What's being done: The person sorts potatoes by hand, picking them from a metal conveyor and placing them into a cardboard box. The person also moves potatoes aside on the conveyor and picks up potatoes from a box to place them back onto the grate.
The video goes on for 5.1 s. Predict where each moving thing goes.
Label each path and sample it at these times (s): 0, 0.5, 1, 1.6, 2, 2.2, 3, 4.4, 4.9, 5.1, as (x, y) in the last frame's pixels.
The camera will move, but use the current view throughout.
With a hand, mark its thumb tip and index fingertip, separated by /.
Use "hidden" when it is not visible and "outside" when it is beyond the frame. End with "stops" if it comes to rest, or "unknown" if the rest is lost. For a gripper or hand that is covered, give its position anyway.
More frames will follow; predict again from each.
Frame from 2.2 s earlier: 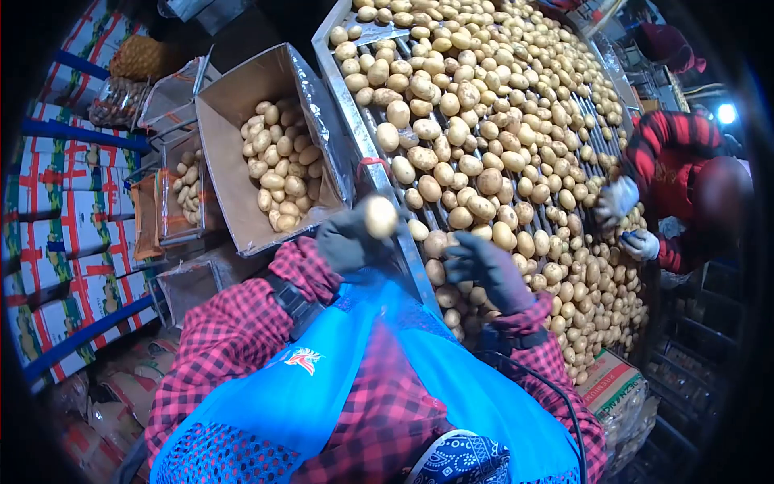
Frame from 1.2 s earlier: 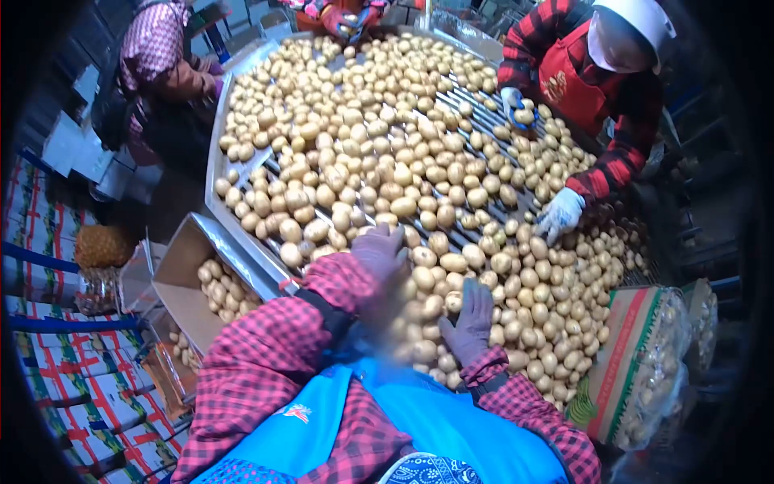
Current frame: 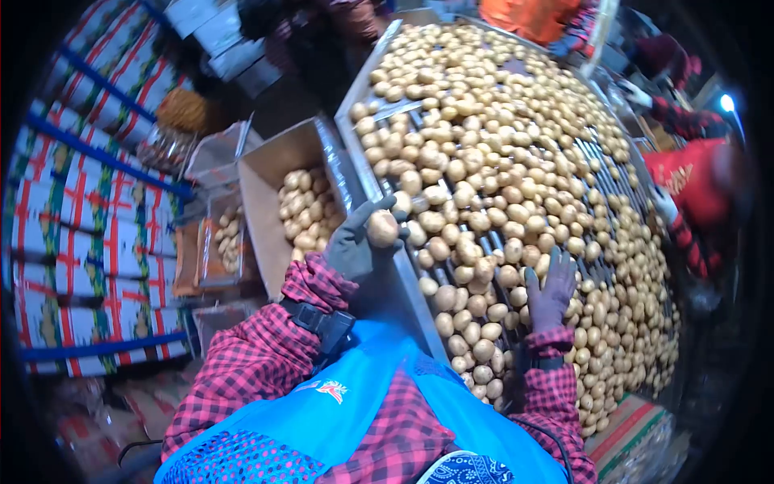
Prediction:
round blemished potato: (382, 227) (288, 259) (288, 225) hidden hidden hidden hidden hidden hidden hidden
oval yellow potato: hidden hidden hidden hidden hidden hidden hidden (479, 292) (454, 292) (412, 294)
round tan potato: hidden hidden hidden hidden hidden hidden hidden hidden (490, 270) (433, 268)
left hand: (356, 204)/(388, 201) (274, 244)/(291, 237) (277, 211)/(290, 207) (336, 181)/(340, 167) (510, 286)/(528, 268) (530, 259)/(549, 248) (437, 227)/(445, 202) (499, 284)/(513, 276) (470, 247)/(491, 261) (422, 244)/(450, 256)
right hand: (522, 277)/(550, 252) (503, 296)/(519, 271) (506, 292)/(525, 268) (564, 357)/(579, 341) (583, 419)/(586, 416) (584, 354)/(594, 355) (506, 298)/(522, 274) (548, 292)/(563, 276) (512, 289)/(525, 257) (492, 283)/(501, 251)

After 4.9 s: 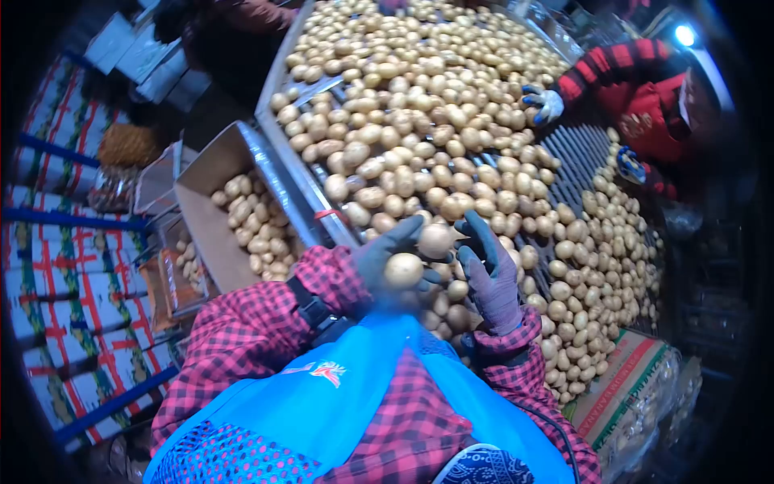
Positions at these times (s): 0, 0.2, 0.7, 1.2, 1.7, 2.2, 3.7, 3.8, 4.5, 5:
oval yellow potato: (404, 270) (361, 282) hidden hidden hidden hidden hidden hidden hidden hidden
round tan potato: (437, 240) (376, 250) hidden hidden hidden hidden hidden hidden hidden hidden
handful of small potatoes: hidden hidden hidden hidden hidden hidden (347, 220) (350, 222) (370, 238) (385, 249)
left hand: (409, 219)/(440, 228) (357, 228)/(392, 232) (257, 203)/(253, 183) (368, 151)/(375, 139) (370, 217)/(375, 201) (374, 198)/(376, 191) (347, 207)/(360, 193) (349, 212)/(362, 202) (378, 239)/(381, 229) (373, 222)/(406, 226)
right hand: (466, 256)/(474, 218) (439, 256)/(443, 218) (479, 300)/(493, 274) (451, 209)/(455, 185) (424, 170)/(424, 157) (439, 160)/(440, 151) (395, 167)/(387, 156) (395, 171)/(390, 162) (414, 171)/(410, 162) (424, 238)/(417, 216)

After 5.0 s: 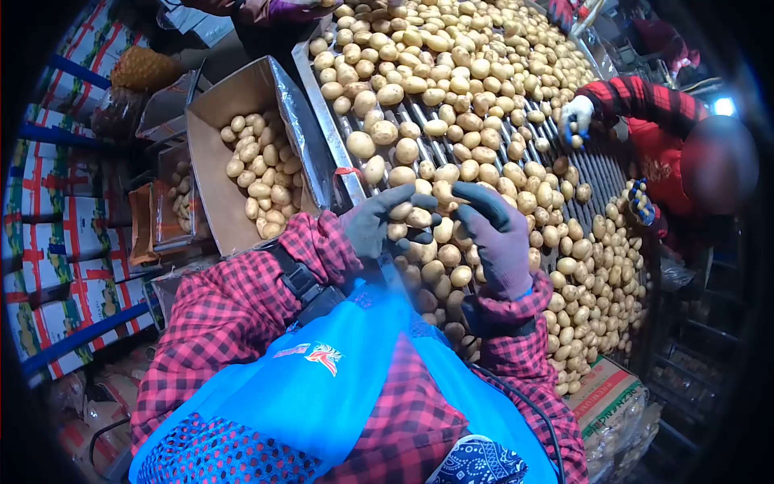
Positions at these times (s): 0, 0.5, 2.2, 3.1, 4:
handful of small potatoes: (408, 218) (361, 209) hidden hidden hidden
small yellow potato: (445, 192) (405, 239) hidden hidden hidden
left hand: (403, 186)/(434, 199) (346, 182)/(379, 185) (269, 227)/(291, 215) (201, 164)/(199, 153) (520, 129)/(529, 108)
right hand: (458, 215)/(454, 190) (405, 265)/(403, 254) (270, 239)/(255, 190) (563, 337)/(582, 338) (607, 234)/(608, 232)

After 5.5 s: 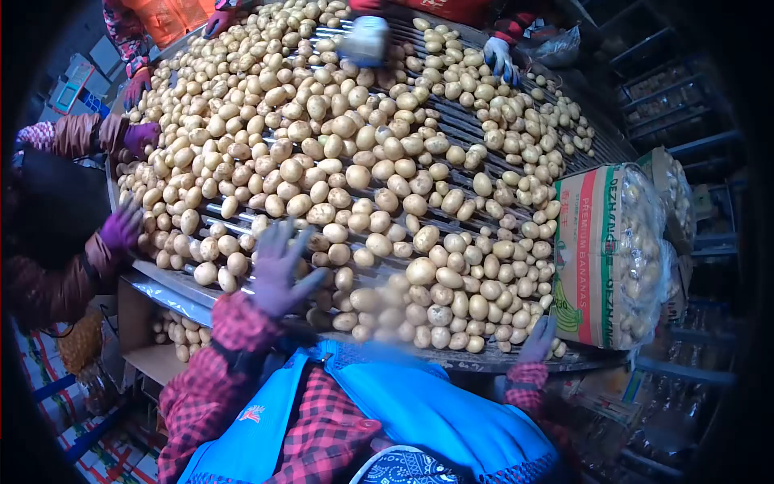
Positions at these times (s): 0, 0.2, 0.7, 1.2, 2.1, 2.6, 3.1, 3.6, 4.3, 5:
large yellow potato: hidden hidden hidden hidden hidden hidden (238, 255) (232, 330) (171, 361) hidden
oval yellow potato: hidden hidden hidden hidden hidden hidden hidden (326, 286) (192, 370) hidden
left hand: (319, 272)/(307, 228) (352, 255)/(343, 214) (264, 243)/(258, 214) (370, 283)/(359, 241) (286, 281)/(276, 251) (259, 232)/(235, 201) (217, 259)/(229, 225) (207, 315)/(225, 291) (153, 376)/(149, 358) (309, 302)/(313, 264)
right hand: (541, 320)/(547, 312) (523, 278)/(529, 272) (396, 219)/(400, 201) (554, 340)/(561, 341) (513, 299)/(524, 292) (432, 266)/(449, 249) (377, 277)/(360, 257) (335, 280)/(314, 263) (191, 365)/(186, 343) (360, 316)/(358, 285)

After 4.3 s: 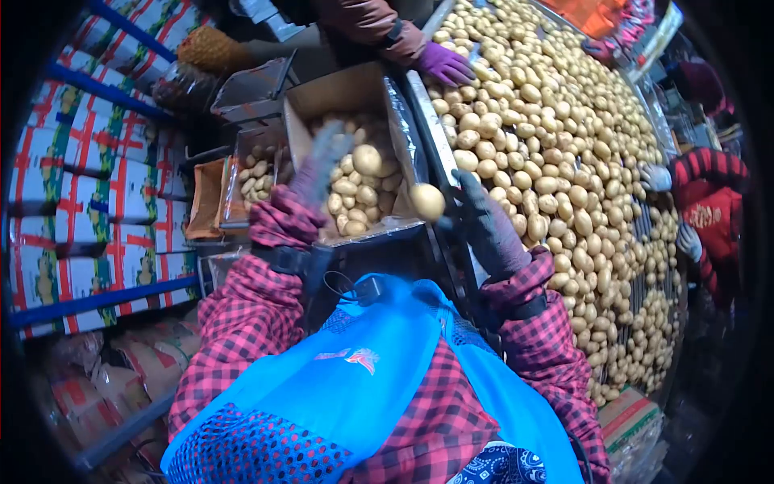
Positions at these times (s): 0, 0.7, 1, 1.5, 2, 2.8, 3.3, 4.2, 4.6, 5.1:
oblong tan potato: hidden hidden hidden hidden hidden (489, 238) (490, 260) (362, 196) (561, 288) hidden
left hand: (336, 143)/(343, 130) (505, 274)/(536, 260) (508, 252)/(536, 252) (504, 262)/(537, 258) (509, 267)/(536, 264) (499, 215)/(508, 209) (505, 240)/(509, 233) (361, 172)/(379, 165) (561, 308)/(573, 280) (597, 215)/(610, 192)
right hand: (454, 204)/(449, 181) (534, 323)/(558, 307) (527, 296)/(548, 271) (632, 302)/(625, 281) (589, 226)/(603, 210) (512, 204)/(533, 181) (548, 235)/(537, 228) (516, 202)/(509, 190) (590, 335)/(589, 325) (610, 235)/(632, 232)

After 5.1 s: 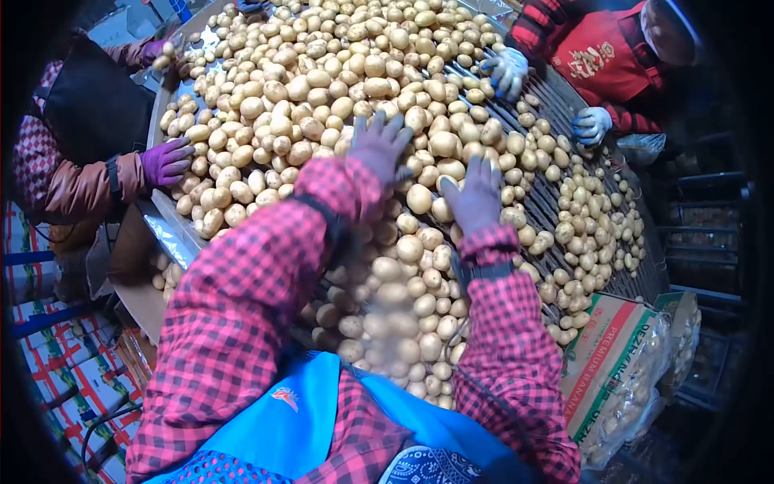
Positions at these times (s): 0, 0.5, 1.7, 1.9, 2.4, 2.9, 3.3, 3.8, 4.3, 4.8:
oval tan potato: hidden hidden (281, 304) (279, 307) (221, 293) (196, 291) (185, 322) hidden hidden hidden
round yellow potato: hidden hidden (317, 263) (344, 256) hidden hidden hidden hidden hidden hidden
round pale potato: hidden hidden hidden hidden (211, 259) (184, 270) (174, 299) hidden hidden hidden
oval yellow potato: hidden hidden hidden hidden hidden hidden (212, 238) (123, 258) hidden hidden
left hand: (405, 174)/(408, 132) (286, 111)/(287, 104) (278, 291)/(294, 259) (277, 297)/(285, 272) (214, 272)/(215, 241) (178, 275)/(187, 259) (166, 310)/(177, 293) (159, 304)/(162, 291) (281, 264)/(275, 228) (299, 250)/(298, 220)
right hand: (444, 181)/(476, 154) (422, 142)/(415, 102) (320, 285)/(317, 232) (354, 262)/(336, 218) (232, 252)/(216, 238) (232, 247)/(209, 231) (225, 238)/(201, 230) (165, 255)/(163, 226) (402, 309)/(419, 274) (394, 150)/(402, 134)

